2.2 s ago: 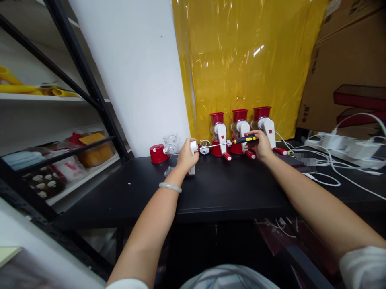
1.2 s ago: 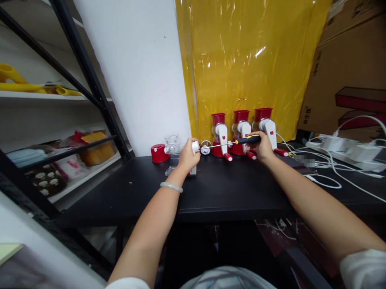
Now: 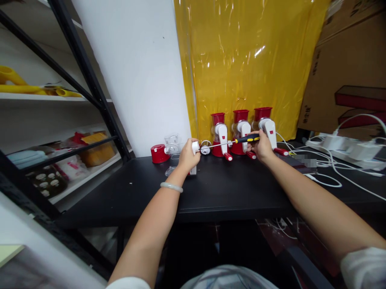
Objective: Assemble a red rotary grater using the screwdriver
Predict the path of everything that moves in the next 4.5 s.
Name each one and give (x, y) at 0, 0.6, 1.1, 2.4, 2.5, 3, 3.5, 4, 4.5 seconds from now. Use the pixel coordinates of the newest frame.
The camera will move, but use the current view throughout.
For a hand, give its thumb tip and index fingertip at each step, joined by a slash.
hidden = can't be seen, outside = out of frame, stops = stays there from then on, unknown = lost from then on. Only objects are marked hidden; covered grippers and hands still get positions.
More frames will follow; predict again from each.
right hand: (259, 127)/(250, 135) (252, 132)/(250, 134) (255, 129)/(250, 135) (255, 130)/(250, 135) (253, 133)/(250, 135) (250, 133)/(250, 134) (250, 130)/(249, 137) (253, 133)/(250, 135) (251, 135)/(250, 135)

